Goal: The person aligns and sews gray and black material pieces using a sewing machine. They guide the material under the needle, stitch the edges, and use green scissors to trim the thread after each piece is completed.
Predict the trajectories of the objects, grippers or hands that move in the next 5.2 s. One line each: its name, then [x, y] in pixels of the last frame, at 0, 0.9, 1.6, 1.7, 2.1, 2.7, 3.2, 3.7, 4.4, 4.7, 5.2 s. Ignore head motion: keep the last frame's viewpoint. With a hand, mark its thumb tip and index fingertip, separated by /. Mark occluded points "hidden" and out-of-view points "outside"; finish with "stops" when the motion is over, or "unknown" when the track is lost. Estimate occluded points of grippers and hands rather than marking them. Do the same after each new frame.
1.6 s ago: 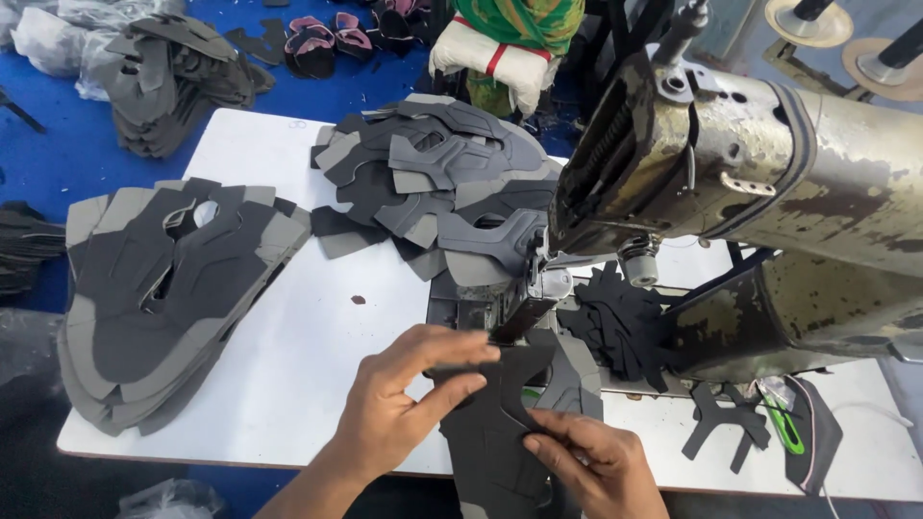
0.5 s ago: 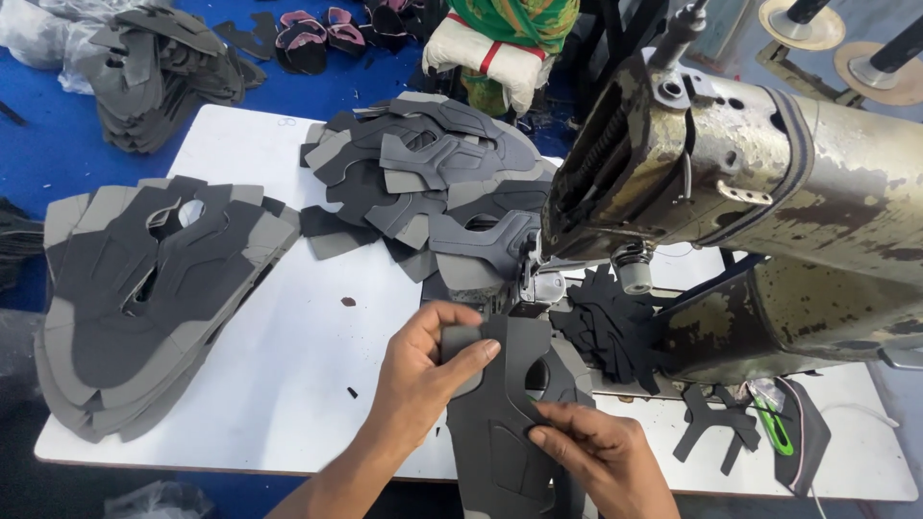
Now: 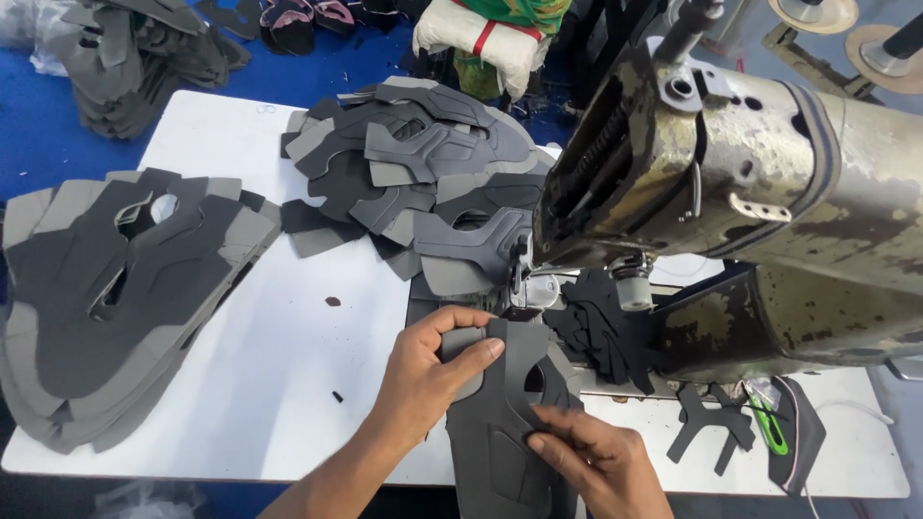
gray and black shoe upper: [508, 421] [516, 385] [519, 367] [519, 370] [516, 366] [456, 350] [458, 365] [458, 365] [456, 348] [455, 330] [474, 336]
left hand: [498, 344]/[497, 330] [508, 289]/[501, 284] [492, 317]/[478, 270] [491, 319]/[481, 284] [494, 290]/[471, 249] [498, 248]/[516, 219] [506, 296]/[488, 264] [505, 306]/[484, 256] [503, 293]/[490, 238] [495, 279]/[497, 223] [492, 270]/[495, 225]
right hand: [537, 440]/[534, 412] [546, 400]/[544, 372] [547, 364]/[544, 341] [547, 359]/[542, 337] [548, 336]/[547, 320] [513, 318]/[525, 312] [523, 317]/[530, 306] [522, 323]/[525, 303] [524, 308]/[529, 284] [522, 286]/[527, 278] [531, 406]/[531, 378]

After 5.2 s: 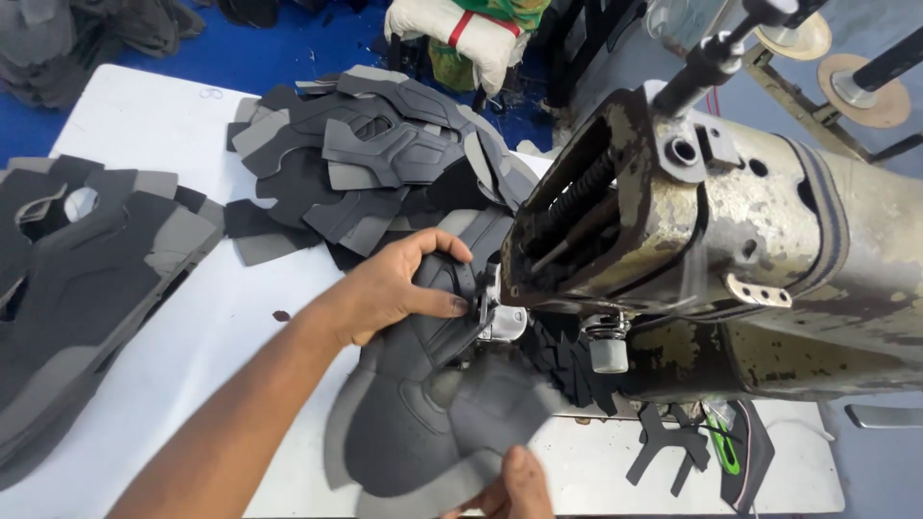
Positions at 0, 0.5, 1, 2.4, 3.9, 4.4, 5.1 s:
gray and black shoe upper: [440, 368] [501, 375] [492, 356] [474, 347] [479, 339] [479, 339] [488, 357]
green-handled scissors: [451, 467] [451, 467] [451, 467] hidden hidden hidden [484, 444]
gray and black stitched shoe upper: [469, 176] [469, 176] [469, 176] [469, 176] [424, 155] hidden hidden
left hand: [461, 316]/[468, 262] [471, 326]/[438, 292] [465, 324]/[432, 293] [354, 236]/[409, 250] [377, 266]/[371, 255] [362, 215]/[349, 191] [455, 365]/[461, 333]
right hand: [498, 454]/[499, 420] [595, 418]/[594, 387] [495, 482]/[507, 436] unknown

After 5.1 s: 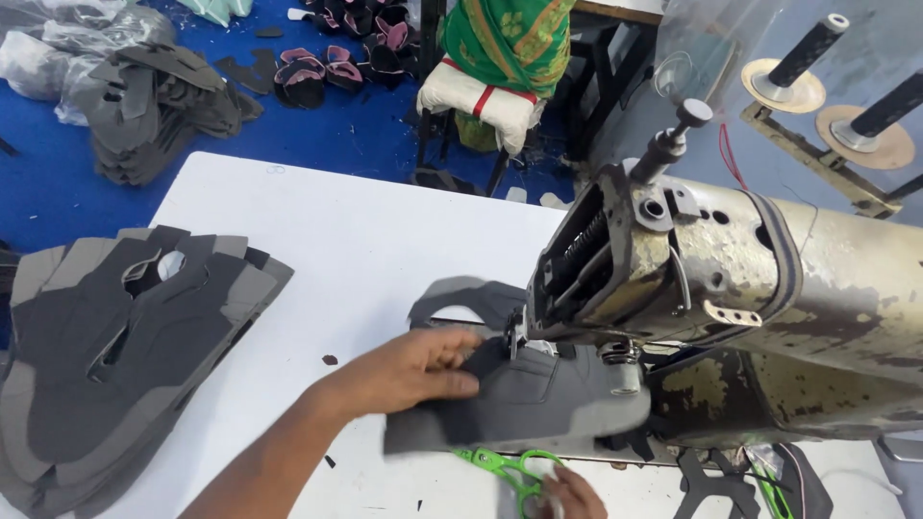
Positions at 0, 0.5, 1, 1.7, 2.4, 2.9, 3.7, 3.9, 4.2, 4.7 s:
gray and black shoe upper: [512, 382] [494, 384] [500, 378] [499, 361] [488, 367] [490, 360] [500, 362] [494, 361] [505, 349] [478, 354]
green-handled scissors: [512, 469] [509, 450] stops
left hand: [477, 382]/[483, 354] [505, 421]/[487, 365] [500, 416]/[479, 352] [500, 383]/[472, 327] [469, 353]/[488, 362] [497, 385]/[475, 354] [497, 354]/[491, 321] [486, 348]/[497, 322] [510, 408]/[500, 345] [473, 405]/[464, 444]
right hand: [551, 491]/[551, 469] [557, 398]/[562, 356] [546, 403]/[560, 359] [544, 359]/[546, 346] [550, 360]/[550, 342] [547, 362]/[550, 347] [554, 352]/[551, 350] [548, 361]/[548, 348] [558, 368]/[555, 351] [553, 373]/[549, 348]

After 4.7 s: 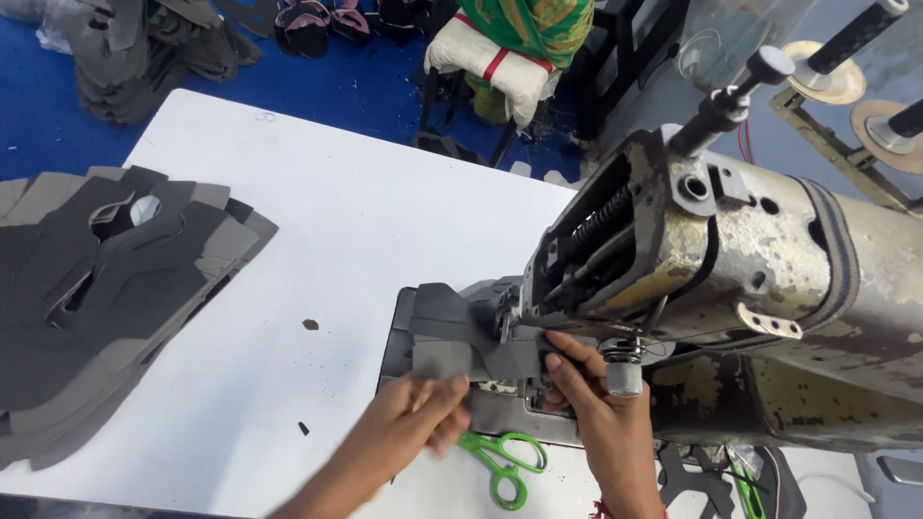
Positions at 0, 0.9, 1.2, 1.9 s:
gray and black shoe upper: [476, 334] [528, 343] [527, 328] [472, 280]
left hand: [469, 389]/[455, 427] [495, 343]/[490, 355] [492, 324]/[489, 334] [477, 316]/[478, 317]
right hand: [556, 363]/[554, 337] [551, 382]/[557, 350] [543, 374]/[553, 342] [641, 378]/[646, 361]

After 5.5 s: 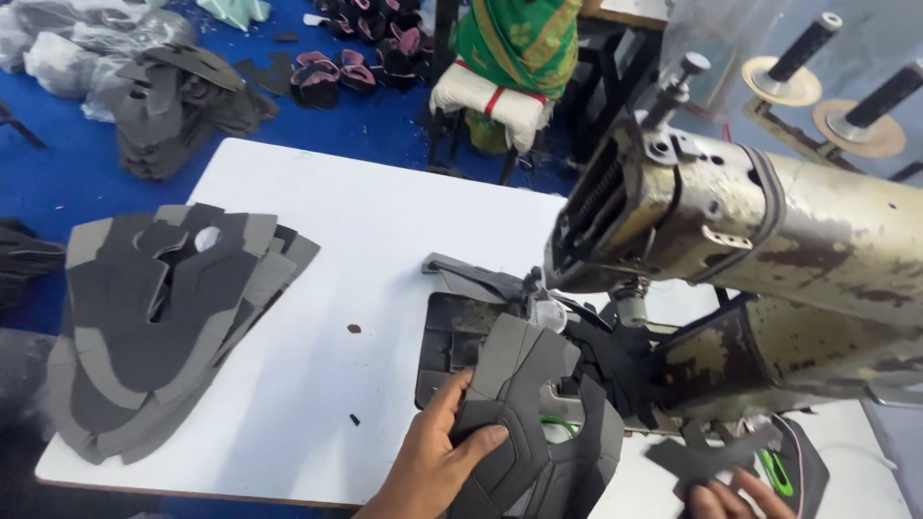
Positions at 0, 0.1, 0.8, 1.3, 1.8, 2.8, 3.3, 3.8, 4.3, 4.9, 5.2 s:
gray and black shoe upper: [534, 425] [537, 432] [514, 442] [497, 449] [496, 448] [490, 446] [484, 450] [486, 457] stops
black branched overlay piece: hidden [625, 445] [513, 389] [498, 383] [499, 380] [498, 379] [491, 385] stops
left hand: [500, 426]/[487, 374] [506, 434]/[491, 375] [489, 417]/[490, 401] [473, 400]/[465, 419] [469, 395]/[459, 420] [474, 397]/[468, 416] [455, 384]/[456, 418] [493, 424]/[477, 409] [490, 420]/[478, 401] [493, 425]/[480, 400] [497, 428]/[481, 403]

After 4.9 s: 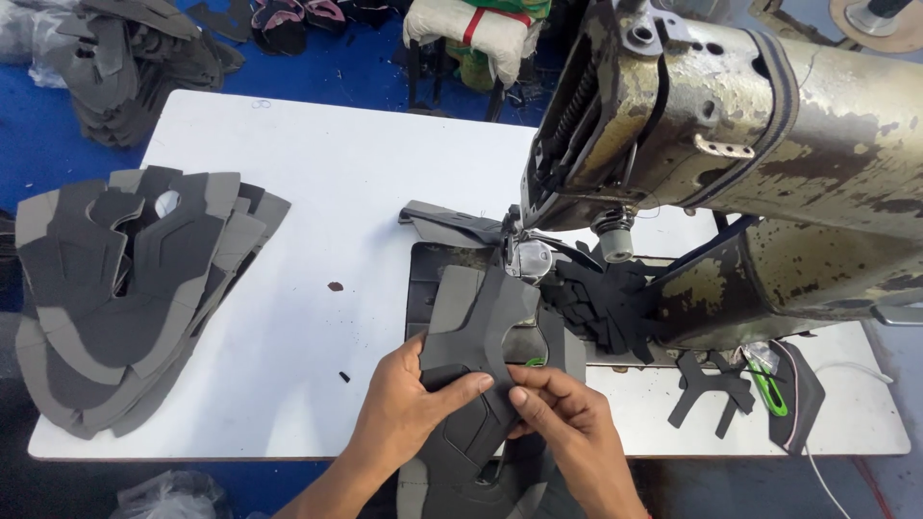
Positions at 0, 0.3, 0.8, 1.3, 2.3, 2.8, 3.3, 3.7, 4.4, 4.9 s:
gray and black shoe upper: [483, 411] [483, 413] [505, 413] [536, 410] [532, 419] [523, 377] [518, 336] [525, 335] [518, 320] [460, 316]
black branched overlay piece: [480, 342] [480, 344] [501, 342] [525, 346] [522, 366] [513, 332] [510, 298] [515, 296] [517, 264] [514, 255]
left hand: [485, 379]/[473, 354] [489, 382]/[473, 358] [507, 388]/[495, 356] [520, 385]/[514, 359] [508, 345]/[499, 307] [503, 300]/[499, 293] [503, 255]/[498, 262] [504, 274]/[482, 261] [496, 251]/[469, 217] [492, 229]/[501, 203]
right hand: [522, 389]/[507, 373] [523, 389]/[507, 375] [537, 390]/[525, 368] [560, 399]/[555, 373] [548, 429]/[545, 397] [546, 399]/[542, 356] [545, 354]/[542, 327] [549, 341]/[542, 316] [546, 298]/[545, 276] [515, 285]/[525, 270]

